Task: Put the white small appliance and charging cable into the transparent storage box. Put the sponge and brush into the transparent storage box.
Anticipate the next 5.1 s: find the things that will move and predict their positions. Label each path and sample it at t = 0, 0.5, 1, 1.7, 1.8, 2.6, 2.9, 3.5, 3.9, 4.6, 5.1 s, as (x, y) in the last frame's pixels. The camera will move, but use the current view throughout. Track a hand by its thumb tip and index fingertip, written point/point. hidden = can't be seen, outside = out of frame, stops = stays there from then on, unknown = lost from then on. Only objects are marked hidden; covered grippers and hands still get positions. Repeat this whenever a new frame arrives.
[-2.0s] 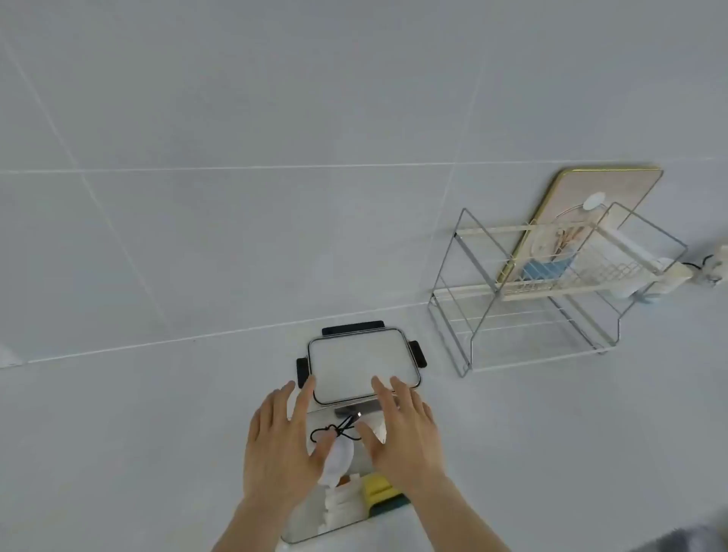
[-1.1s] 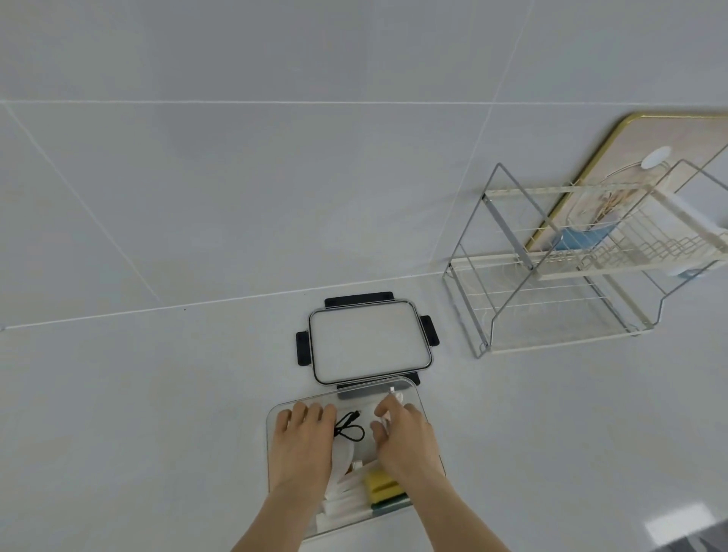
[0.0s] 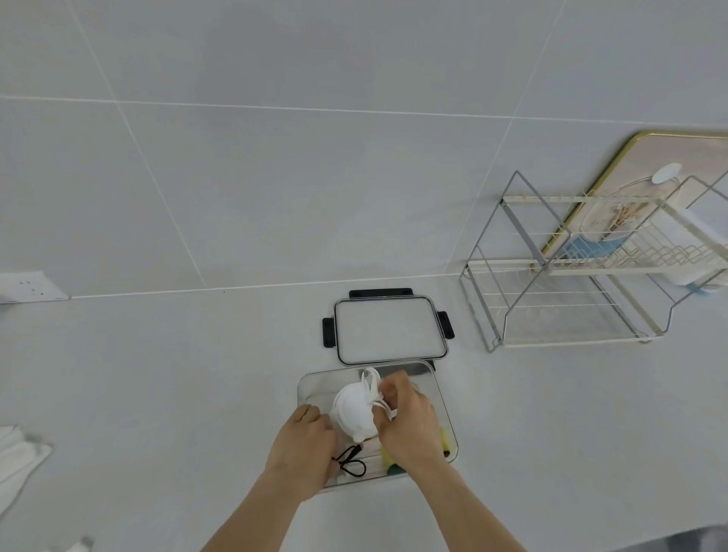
small round white appliance: (356, 411) (356, 411) (356, 411) (365, 404) (368, 400) (406, 397) stops
coiled white charging cable: (374, 392) (335, 440) (339, 452) (338, 432) stops
bundled black cable: (348, 461) (338, 449) stops
yellow and green sponge: (409, 458) (409, 458) (409, 458) (409, 458) (409, 458) (409, 458) (409, 458) (421, 446) (416, 447) (346, 390) (335, 403)
left hand: (324, 491)/(315, 480) (286, 424)/(305, 408) (319, 451)/(320, 453) (356, 404)/(342, 391) (356, 402)/(349, 394) (391, 395)/(379, 388) (394, 396)/(373, 388) (428, 460)/(425, 426) (411, 435)/(417, 426) (328, 361)/(335, 360) (317, 442)/(325, 408)
right hand: (378, 409)/(381, 393) (345, 439)/(329, 430) (386, 400)/(380, 389) (387, 405)/(386, 382) (390, 396)/(386, 378) (436, 402)/(436, 377) (436, 403)/(431, 388) (435, 393)/(439, 377) (449, 386)/(450, 372) (363, 389)/(364, 365) (354, 396)/(360, 381)

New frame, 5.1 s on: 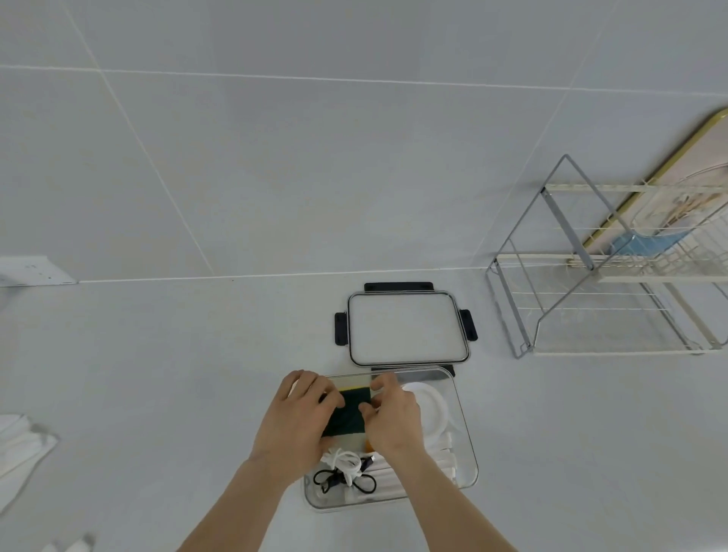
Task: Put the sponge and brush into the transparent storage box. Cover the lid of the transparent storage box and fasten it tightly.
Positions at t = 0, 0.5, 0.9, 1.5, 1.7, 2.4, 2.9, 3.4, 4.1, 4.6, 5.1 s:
clear lid with black latches: (406, 328) (406, 328) (406, 328) (406, 328) (406, 328) (406, 328) (406, 328) (406, 328) (406, 328) (404, 329) (395, 292)
coiled white charging cable: (342, 464) (342, 464) (343, 452) (331, 474) (330, 466) (367, 463) (362, 470) (343, 452) stops
left hand: (324, 454)/(333, 417) (305, 463)/(328, 426) (305, 461)/(334, 421) (317, 461)/(336, 424) (318, 458)/(339, 423) (334, 463)/(367, 431) (326, 469)/(356, 439) (312, 376)/(308, 377) (331, 312)/(325, 318) (343, 322)/(335, 317) (321, 283)/(326, 277)
right hand: (365, 404)/(373, 387) (347, 427)/(358, 422) (361, 455)/(344, 438) (356, 460)/(343, 471) (350, 468)/(346, 457) (402, 457)/(388, 449) (396, 463)/(387, 453) (443, 398)/(453, 370) (470, 328)/(474, 323) (470, 326)/(473, 318) (471, 295)/(466, 291)

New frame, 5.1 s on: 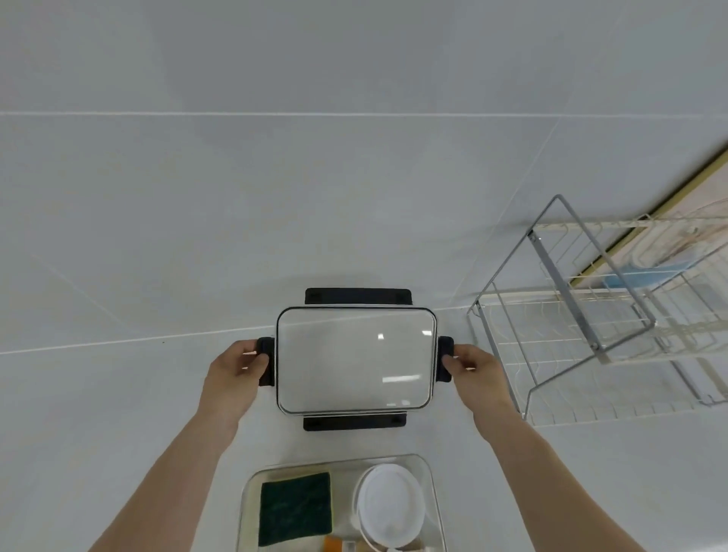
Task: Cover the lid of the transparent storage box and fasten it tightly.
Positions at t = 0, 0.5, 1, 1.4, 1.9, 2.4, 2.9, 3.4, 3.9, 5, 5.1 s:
transparent storage box: (340, 524) (340, 524) (340, 524) (340, 524) (340, 524) (345, 536) (347, 535) (343, 541) stops
clear lid with black latches: (356, 360) (331, 422) (335, 548) outside outside outside outside outside outside stops
small round white appliance: (389, 505) (389, 505) (389, 505) (389, 505) (389, 505) (388, 509) (387, 511) (374, 511) stops
yellow and green sponge: (295, 509) (295, 509) (295, 509) (295, 509) (295, 509) (296, 506) (299, 499) (306, 491) stops
left hand: (260, 357)/(267, 348) (206, 450)/(218, 439) outside/(225, 537) outside outside outside/(229, 538) outside/(231, 534) outside/(312, 540) outside outside/(340, 544) outside/(316, 511)
right hand: (449, 358)/(442, 353) (451, 422)/(444, 407) (450, 512)/(455, 485) (462, 528)/(466, 490) (445, 532)/(460, 505) (440, 535)/(438, 519) (440, 532)/(443, 509) (389, 530)/(399, 472) (334, 496)/(344, 438) (334, 474)/(341, 442) (338, 474)/(344, 435)

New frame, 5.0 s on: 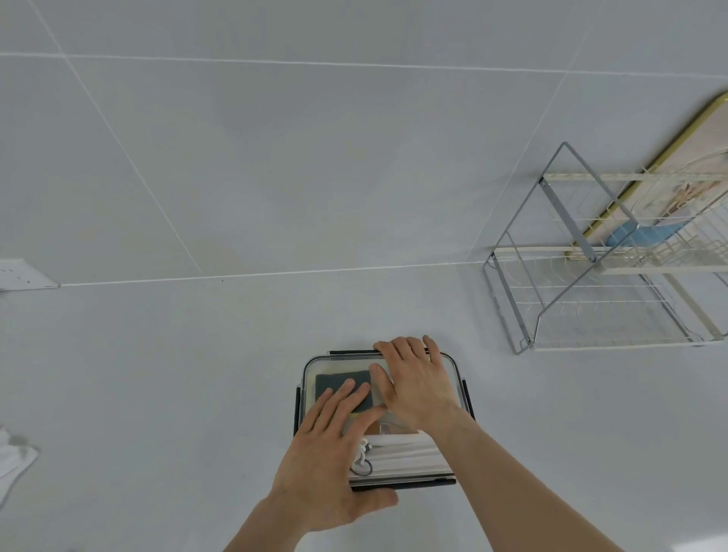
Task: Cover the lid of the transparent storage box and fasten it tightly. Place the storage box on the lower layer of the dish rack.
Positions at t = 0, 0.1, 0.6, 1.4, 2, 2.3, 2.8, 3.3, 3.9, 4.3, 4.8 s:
transparent storage box: (382, 422) (382, 422) (382, 422) (382, 422) (390, 364) (438, 359) (620, 399) (675, 326) (633, 298) (648, 291) (640, 277)
clear lid with black latches: (382, 418) (384, 418) (381, 416) (383, 419) (392, 360) (444, 356) (639, 394) (692, 320) (643, 291) (658, 283) (646, 271)
small round white appliance: (408, 400) (408, 400) (408, 400) (420, 399) (438, 345) (490, 348) (672, 386) (717, 312) (666, 285) (682, 276) (673, 264)
coiled white charging cable: (363, 452) (363, 452) (363, 452) (343, 453) (345, 412) (395, 413) (610, 436) (679, 348) (624, 308) (639, 298) (626, 288)
bundled black cable: (361, 467) (361, 467) (361, 467) (338, 472) (320, 442) (364, 444) (612, 457) (698, 359) (647, 318) (656, 311) (634, 302)
yellow and green sponge: (342, 393) (342, 393) (342, 393) (344, 395) (345, 334) (385, 328) (558, 364) (624, 307) (595, 284) (614, 276) (612, 262)
left hand: (401, 489)/(387, 404) (380, 426)/(367, 380) (346, 359)/(346, 350) (323, 420)/(303, 409) (312, 365)/(290, 346) (357, 351)/(332, 329) (553, 383)/(518, 373) (643, 347)/(607, 312) (617, 324)/(587, 302) (652, 325)/(598, 293) (612, 309)/(577, 286)
right hand: (377, 365)/(380, 349) (381, 364)/(382, 342) (407, 361)/(415, 349) (436, 411)/(453, 407) (467, 365)/(490, 341) (523, 371)/(542, 350) (715, 404)/(717, 394) outside (683, 301)/(686, 285) (674, 303)/(670, 283) (668, 299)/(675, 260)

